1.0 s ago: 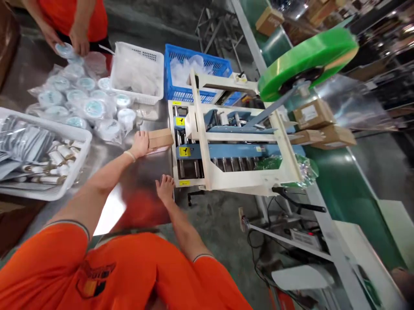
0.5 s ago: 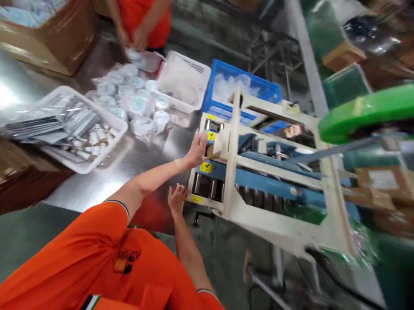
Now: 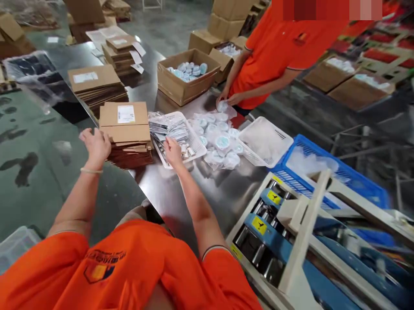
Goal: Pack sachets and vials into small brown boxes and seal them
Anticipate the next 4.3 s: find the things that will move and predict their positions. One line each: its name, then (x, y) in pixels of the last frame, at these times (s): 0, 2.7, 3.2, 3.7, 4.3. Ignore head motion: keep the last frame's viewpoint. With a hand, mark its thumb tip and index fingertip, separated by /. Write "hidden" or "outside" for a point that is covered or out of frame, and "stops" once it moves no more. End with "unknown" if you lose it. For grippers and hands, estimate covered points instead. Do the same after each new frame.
small brown cardboard box: (125, 121) (197, 193) (189, 190) (188, 189) (177, 194)
plastic bag of round white tubs: hidden (214, 157) (214, 157) (202, 171) (187, 189)
left hand: (106, 135)/(105, 132) (193, 182)/(188, 168) (175, 195)/(190, 183) (175, 195)/(192, 185) (182, 193)/(186, 177)
right hand: (164, 142)/(162, 140) (192, 197)/(207, 191) unknown

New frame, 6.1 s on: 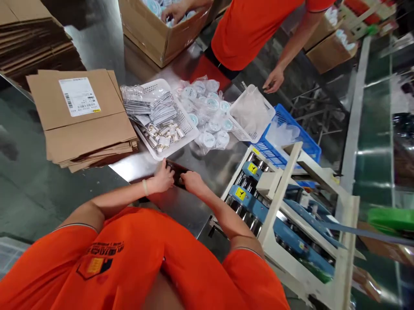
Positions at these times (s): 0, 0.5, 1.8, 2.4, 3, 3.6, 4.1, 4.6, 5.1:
small brown cardboard box: (176, 175) (171, 177) (170, 178) (167, 176) (174, 178) (178, 180) (233, 173) (261, 182) hidden
flat white sachet: hidden (138, 125) (170, 174) (166, 176) (175, 174) hidden hidden hidden hidden
left hand: (171, 186)/(170, 185) (165, 186)/(165, 186) (159, 162)/(155, 163) (162, 165)/(157, 162) (175, 177)/(165, 175) (177, 188)/(178, 169) (232, 181)/(228, 164) (265, 196)/(266, 171) unknown
right hand: (186, 183)/(183, 183) (148, 134)/(145, 135) (175, 174)/(171, 169) (177, 179)/(172, 172) (182, 173)/(182, 174) (178, 189)/(185, 171) (205, 199)/(207, 197) (204, 198)/(205, 196) (178, 155)/(173, 151)

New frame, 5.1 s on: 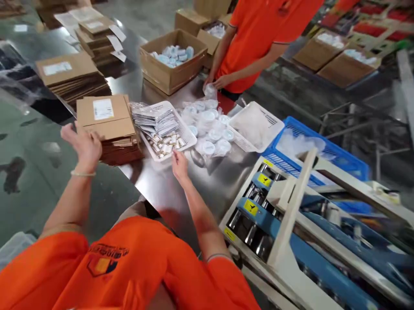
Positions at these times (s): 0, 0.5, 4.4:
small brown cardboard box: (105, 117) (145, 121) (180, 180)
right hand: (173, 155)/(170, 152) (170, 135)/(168, 135) (196, 188)/(191, 189)

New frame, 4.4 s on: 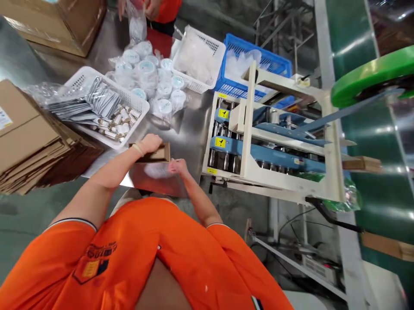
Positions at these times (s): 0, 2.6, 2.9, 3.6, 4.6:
plastic bag of round white tubs: (163, 109) (151, 134) (152, 133) (157, 118) hidden
left hand: (156, 145)/(157, 147) (143, 155)/(142, 139) (143, 154)/(140, 136) (143, 148)/(136, 135) (140, 151)/(143, 142)
right hand: (170, 152)/(167, 155) (150, 138)/(153, 127) (150, 136)/(151, 126) (153, 136)/(160, 118) unknown

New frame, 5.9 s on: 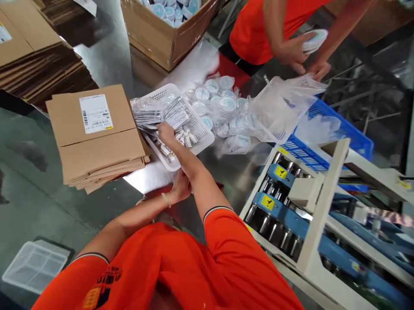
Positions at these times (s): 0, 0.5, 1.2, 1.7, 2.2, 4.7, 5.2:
small brown cardboard box: (188, 183) (201, 185) (201, 188) (200, 185) (198, 186) outside outside
small brown cardboard box: (97, 131) (97, 131) (97, 131) (97, 131) (97, 131) (200, 199) (223, 190)
flat white sachet: (150, 127) (207, 165) (201, 185) (201, 185) hidden hidden hidden
left hand: (193, 182)/(200, 171) (187, 172)/(187, 167) (194, 174)/(184, 171) (193, 182)/(189, 178) (193, 193)/(195, 172) (206, 204)/(199, 197) (238, 183)/(230, 181)
right hand: (161, 129)/(157, 130) (211, 162)/(212, 167) (221, 184)/(216, 184) (206, 179)/(209, 175) (200, 196)/(205, 175) (230, 221)/(225, 213) (216, 207)/(215, 207)

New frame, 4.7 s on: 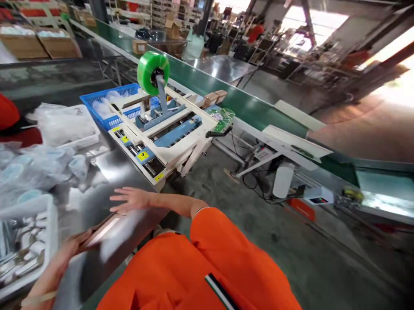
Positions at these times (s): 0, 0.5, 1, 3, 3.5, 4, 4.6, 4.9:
small brown cardboard box: (100, 231) (104, 202) (116, 200) (106, 225) (106, 225) (108, 223) (115, 235) (110, 225)
plastic bag of round white tubs: (78, 166) (78, 166) (78, 166) hidden (83, 185) (93, 189) (105, 226) (99, 224)
left hand: (97, 231)/(97, 233) (91, 192)/(96, 194) (109, 208)/(109, 209) (98, 242)/(80, 228) (99, 239)/(80, 229) (98, 242)/(81, 228) (95, 233)/(71, 232) (99, 233)/(70, 231)
right hand: (124, 207)/(114, 211) (111, 216)/(114, 216) (117, 198)/(113, 199) unknown

